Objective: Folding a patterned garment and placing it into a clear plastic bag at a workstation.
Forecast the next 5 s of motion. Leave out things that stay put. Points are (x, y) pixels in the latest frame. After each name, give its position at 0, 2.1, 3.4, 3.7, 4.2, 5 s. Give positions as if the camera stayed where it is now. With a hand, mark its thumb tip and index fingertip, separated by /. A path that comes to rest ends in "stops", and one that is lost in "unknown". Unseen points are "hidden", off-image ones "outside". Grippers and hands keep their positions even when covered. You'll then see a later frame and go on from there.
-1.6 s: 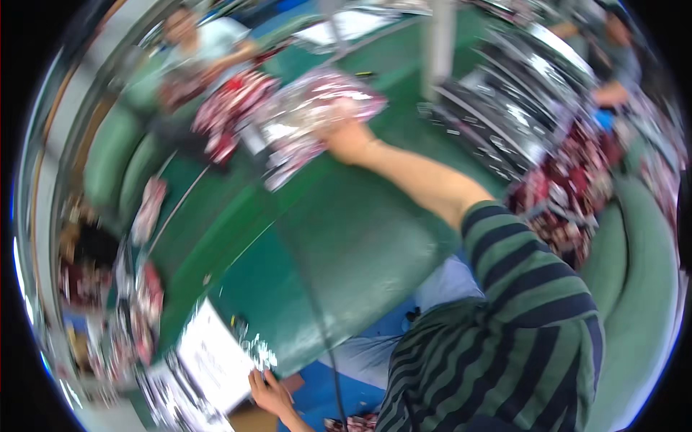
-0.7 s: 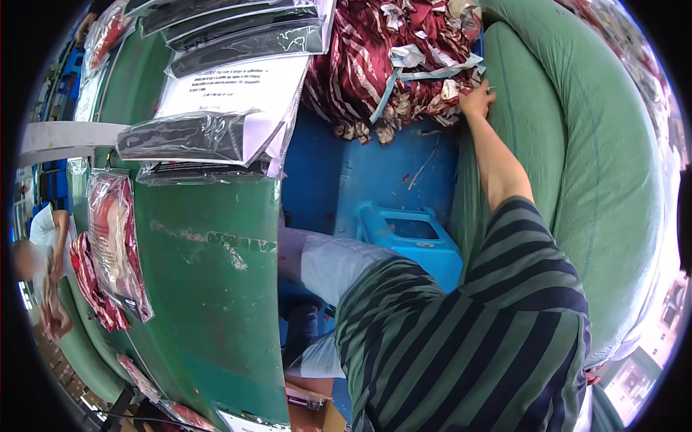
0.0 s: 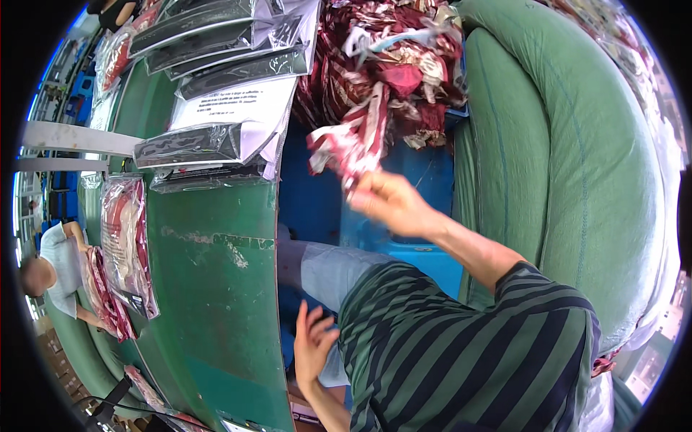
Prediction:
red garment with cream stripes: (355, 135) (279, 320) (329, 329) (345, 362) (350, 353) (286, 391)
left hand: (338, 335)/(306, 305) (296, 388)/(270, 375) (350, 390)/(340, 389) (339, 364)/(337, 360) (337, 361)/(337, 354) (323, 378)/(305, 378)
right hand: (353, 202)/(359, 205) (262, 335)/(281, 316) (357, 203)/(354, 204) (328, 350)/(319, 350) (326, 368)/(324, 361) (48, 322)/(56, 352)

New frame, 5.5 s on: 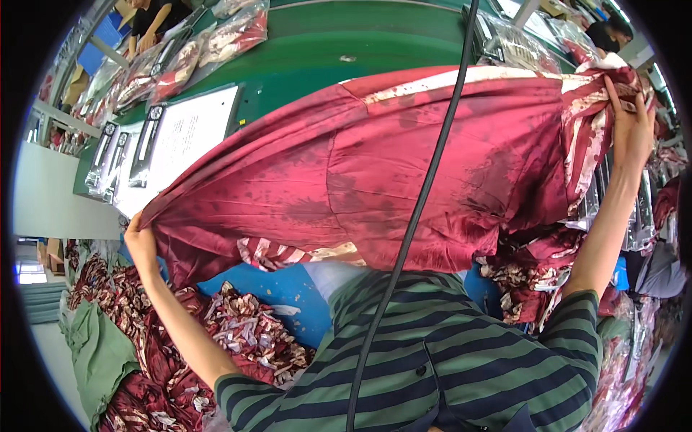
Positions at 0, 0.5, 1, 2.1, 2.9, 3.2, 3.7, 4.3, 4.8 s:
red garment with cream stripes: (389, 173) (382, 158) (345, 169) (427, 170) (345, 102) (333, 131) (305, 155) (404, 125) (420, 137)
left hand: (144, 223)/(145, 211) (192, 250)/(183, 243) (156, 282)/(148, 281) (297, 231)/(291, 223) (100, 179)/(101, 173) (161, 142)/(158, 132) (141, 168)/(141, 190) (392, 137)/(397, 120) (252, 124)/(235, 127)
right hand: (637, 97)/(634, 87) (537, 19)/(538, 13) (540, 24)/(539, 17) (528, 17)/(524, 10) (552, 5)/(553, 1) outside (490, 41)/(489, 33) (481, 82)/(477, 76) (497, 65)/(500, 80)

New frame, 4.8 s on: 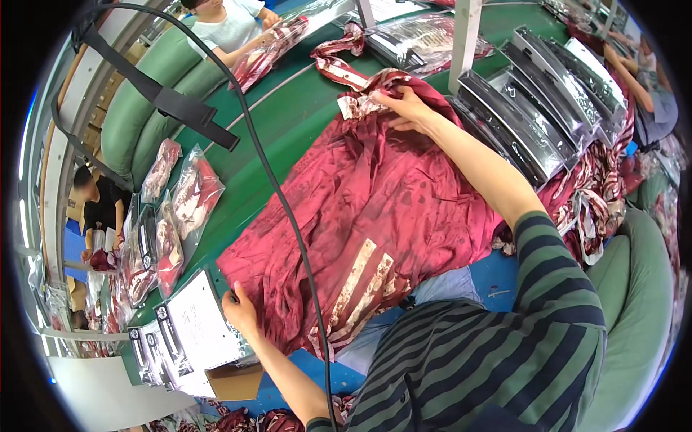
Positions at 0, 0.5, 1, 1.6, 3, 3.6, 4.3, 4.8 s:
red garment with cream stripes: (362, 211) (348, 229) (355, 228) (348, 238) (329, 250) (325, 249) (299, 270) (310, 259)
left hand: (236, 285)/(227, 292) (182, 299)/(183, 304) (197, 277)/(190, 277) (189, 315)/(187, 322) (227, 285)/(222, 275) (270, 305)/(271, 292) (269, 368)/(265, 361) (199, 286)/(192, 273)
right hand: (376, 93)/(393, 96) (397, 162)/(390, 161) (423, 105)/(417, 91) (408, 109)/(423, 110) (387, 156)/(390, 150) (329, 65)/(346, 63) (326, 190)/(303, 184) (362, 130)/(349, 123)

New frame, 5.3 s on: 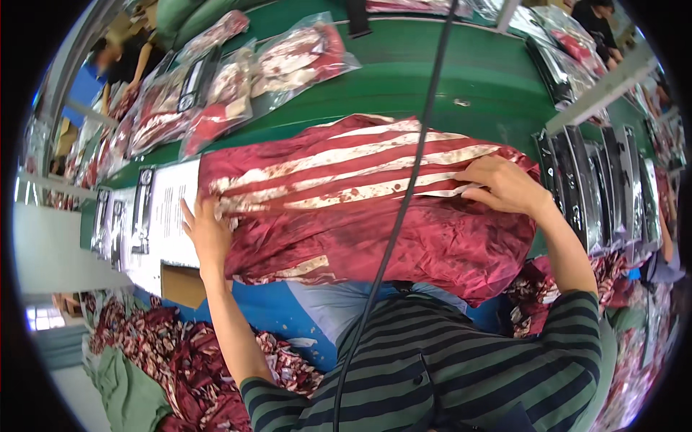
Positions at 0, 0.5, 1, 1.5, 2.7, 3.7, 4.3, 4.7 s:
red garment with cream stripes: (368, 211) (353, 207) (342, 207) (336, 219) (358, 226) (346, 231) (341, 221) (341, 200)
left hand: (212, 225)/(212, 207) (225, 164)/(219, 155) (194, 169)/(194, 167) (209, 201)/(208, 204) (213, 205)/(217, 186) (223, 218)/(214, 194) (217, 196)/(207, 195) (222, 158)/(207, 143)
right hand: (467, 184)/(458, 172) (395, 147)/(388, 129) (441, 145)/(447, 136) (448, 157)/(452, 149) (490, 185)/(493, 183) (469, 173)/(489, 164) (461, 149)/(481, 130) (452, 122)/(467, 99)

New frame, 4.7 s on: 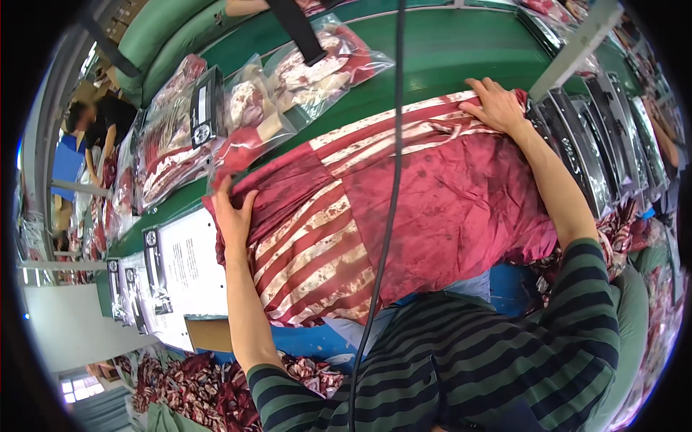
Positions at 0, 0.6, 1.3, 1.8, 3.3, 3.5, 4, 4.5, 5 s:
red garment with cream stripes: (384, 205) (341, 227) (347, 217) (336, 234) (392, 193) (395, 200) (378, 210) (356, 219) (383, 213)
left hand: (245, 193)/(225, 182) (237, 341)/(246, 334) (234, 348)/(245, 346) (249, 269)/(232, 271) (267, 267)/(260, 258) (258, 265)/(253, 257) (228, 235)/(225, 242) (253, 279)/(244, 258) (234, 337)/(239, 328)
right hand: (463, 106)/(469, 82) (334, 137)/(312, 124) (248, 236)/(237, 227) (242, 166)/(231, 167) (482, 117)/(486, 120) (538, 143)/(532, 139) (493, 171)/(487, 154) (474, 152)/(473, 143) (557, 215)/(561, 211)

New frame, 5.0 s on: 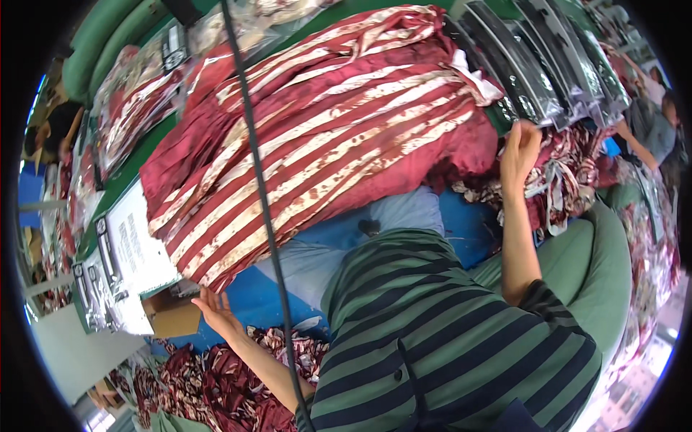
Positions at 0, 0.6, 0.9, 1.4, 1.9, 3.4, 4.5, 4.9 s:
red garment with cream stripes: (324, 140) (328, 147) (332, 140) (326, 125) (314, 131) (279, 153) (303, 135) (303, 135)
clear garment bag with black header: outside outside outside outside outside outside (139, 137) outside
left hand: (196, 297)/(200, 288) (185, 264)/(182, 257) (296, 190)/(301, 178) (210, 180)/(237, 158) (163, 187)/(180, 171) (208, 291)/(208, 274) (110, 215)/(121, 209) (207, 24)/(203, 16)
right hand: (510, 128)/(514, 125) (440, 188)/(431, 181) (495, 177)/(495, 171) (358, 192)/(339, 182) (457, 148)/(450, 134) (422, 131)/(398, 117) (155, 99)/(164, 84) outside

